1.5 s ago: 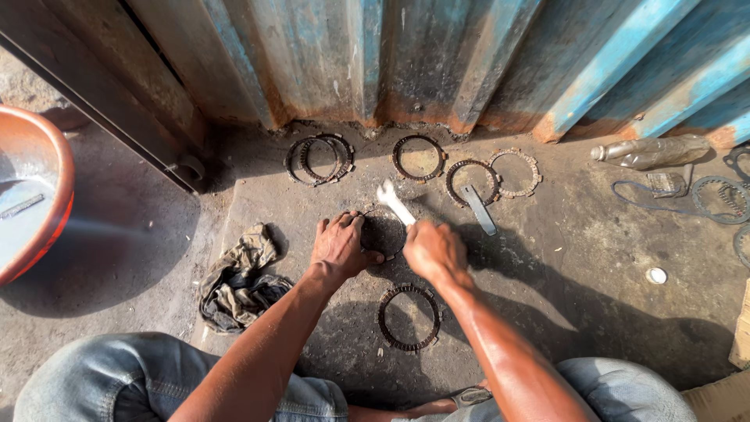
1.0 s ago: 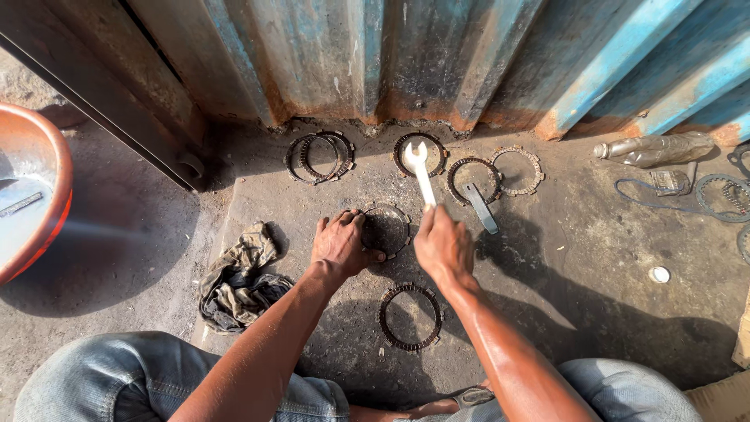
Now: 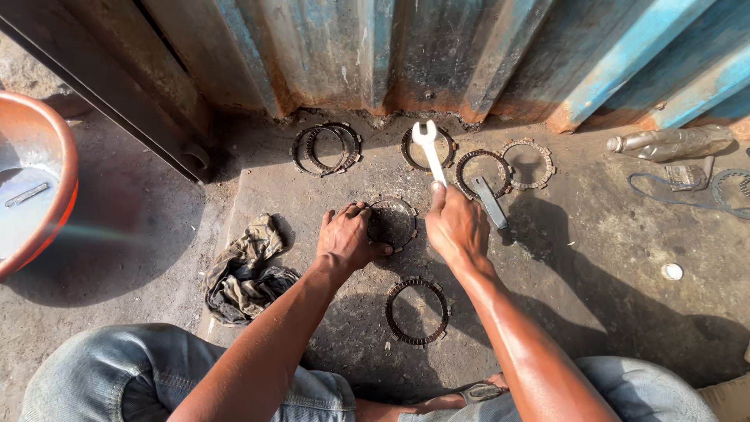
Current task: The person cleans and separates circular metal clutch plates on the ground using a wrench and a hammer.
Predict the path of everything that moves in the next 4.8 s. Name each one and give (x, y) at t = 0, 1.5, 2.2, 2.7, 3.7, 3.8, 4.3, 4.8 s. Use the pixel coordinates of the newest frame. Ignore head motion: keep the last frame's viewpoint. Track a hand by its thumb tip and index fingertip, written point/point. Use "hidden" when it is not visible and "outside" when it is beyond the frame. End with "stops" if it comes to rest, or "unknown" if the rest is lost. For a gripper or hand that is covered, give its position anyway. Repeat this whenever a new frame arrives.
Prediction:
silver open-ended wrench: (434, 161) (412, 213) (415, 196) (402, 204) (402, 217) (420, 183) (431, 168) (399, 218)
right hand: (437, 199)/(434, 220) (421, 223)/(431, 242) (422, 217)/(427, 235) (417, 223)/(421, 238) (416, 224)/(425, 243) (423, 208)/(429, 230) (430, 201)/(428, 213) (410, 227)/(419, 240)

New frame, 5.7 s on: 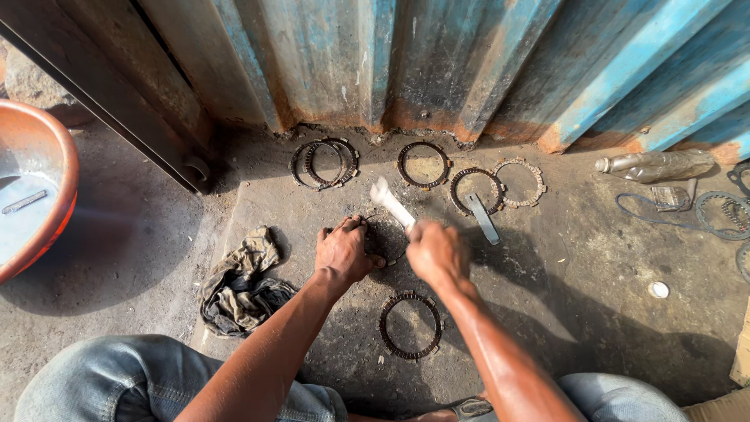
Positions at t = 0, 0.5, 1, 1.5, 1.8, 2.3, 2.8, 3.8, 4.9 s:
silver open-ended wrench: (400, 211) (428, 179) (397, 220) (401, 216) (398, 226) (401, 191) (394, 216) (399, 178) (406, 193)
right hand: (418, 237)/(416, 245) (431, 215)/(432, 224) (414, 237)/(417, 237) (415, 237)/(420, 243) (411, 237)/(419, 231) (411, 230)/(413, 226) (413, 236)/(414, 232) (415, 223)/(418, 205) (420, 227)/(421, 217)

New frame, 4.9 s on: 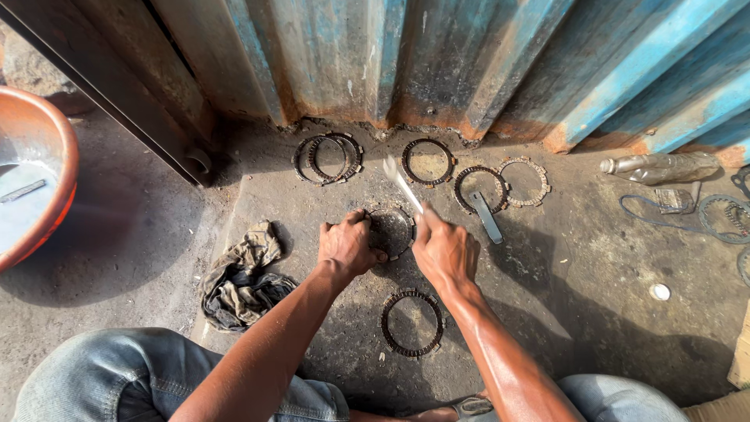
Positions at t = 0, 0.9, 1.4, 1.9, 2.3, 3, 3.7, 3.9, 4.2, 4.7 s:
silver open-ended wrench: (408, 191) (406, 197) (410, 227) (424, 197) (416, 195) (410, 203) (411, 197) (405, 221) (406, 224) (397, 206)
left hand: (379, 258)/(363, 230) (379, 258)/(363, 231) (385, 260)/(367, 231) (379, 260)/(368, 215) stops
right hand: (422, 225)/(423, 215) (426, 223)/(423, 215) (425, 240)/(423, 240) (434, 227)/(434, 228) (426, 222)/(427, 225) (424, 228)/(422, 233) (421, 229)/(423, 239) (418, 237)/(421, 245) (417, 230)/(420, 238) (408, 229)/(415, 241)

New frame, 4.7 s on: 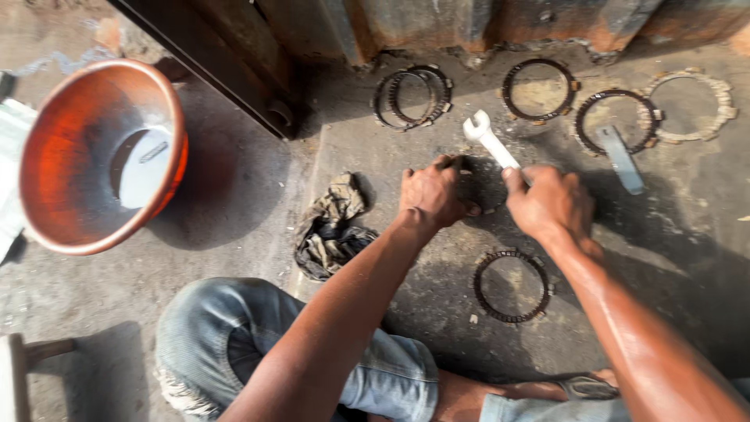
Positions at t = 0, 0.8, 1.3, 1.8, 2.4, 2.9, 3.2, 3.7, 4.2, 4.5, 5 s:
silver open-ended wrench: (498, 150) (509, 136) (535, 185) (557, 193) (565, 241) (622, 227) (615, 225) (574, 214) (637, 303) (584, 363) (584, 363)
left hand: (477, 216)/(461, 163) (473, 214)/(458, 159) (474, 214)/(455, 170) (468, 209)/(466, 166) (458, 204)/(457, 171) (466, 208)/(459, 168) (464, 204)/(458, 173) (464, 206)/(460, 169) (469, 208)/(460, 169) (458, 203)/(459, 168) (466, 206)/(457, 164)
right hand: (510, 179)/(519, 192) (517, 177)/(520, 199) (508, 179)/(519, 195) (523, 172)/(529, 190) (518, 184)/(523, 199) (534, 165)/(539, 177) (546, 168)/(544, 183) (527, 170)/(534, 194) (579, 192)/(581, 200) outside outside

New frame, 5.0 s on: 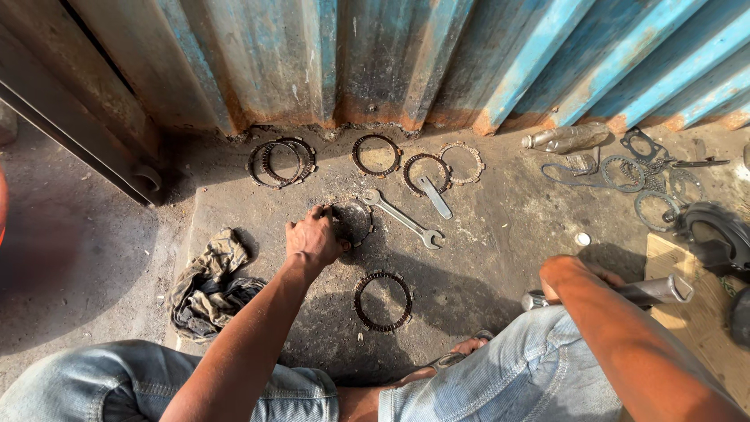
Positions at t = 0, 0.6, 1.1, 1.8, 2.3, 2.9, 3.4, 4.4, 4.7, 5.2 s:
silver open-ended wrench: (403, 218) (403, 218) (403, 218) (403, 218) (403, 218) (403, 218) (403, 218) (383, 172) (359, 190) (343, 156)
hammer with metal pipe handle: (609, 295) (554, 264) (411, 210) (389, 211) (392, 212) (391, 210) (471, 201) (485, 222) stops
left hand: (339, 244)/(326, 212) (339, 246)/(330, 213) (351, 254)/(325, 223) stops
right hand: (561, 310)/(573, 294) (507, 269)/(521, 248) (387, 214)/(400, 215) (364, 205)/(360, 194) (366, 207)/(361, 188) (370, 206)/(366, 189) (442, 209)/(439, 189) (391, 209)/(389, 207) (375, 216)/(376, 226) (366, 202)/(368, 204)

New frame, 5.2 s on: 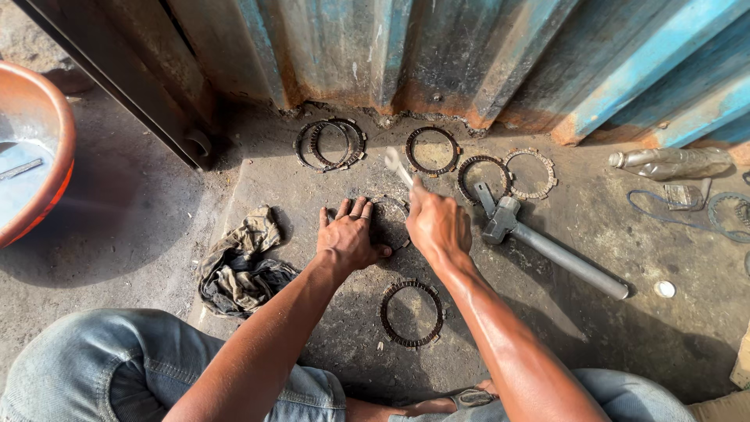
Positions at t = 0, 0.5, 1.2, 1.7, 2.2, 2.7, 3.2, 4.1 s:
silver open-ended wrench: (404, 175) (401, 197) (434, 185) (408, 193) (402, 209) (431, 169) (405, 216) (409, 208)
right hand: (416, 204)/(417, 205) (417, 208)/(415, 208) (438, 214)/(437, 191) (421, 221)/(420, 191) (422, 232)/(420, 216) (427, 213)/(427, 201) (427, 228)/(426, 222) (426, 239)/(421, 229)

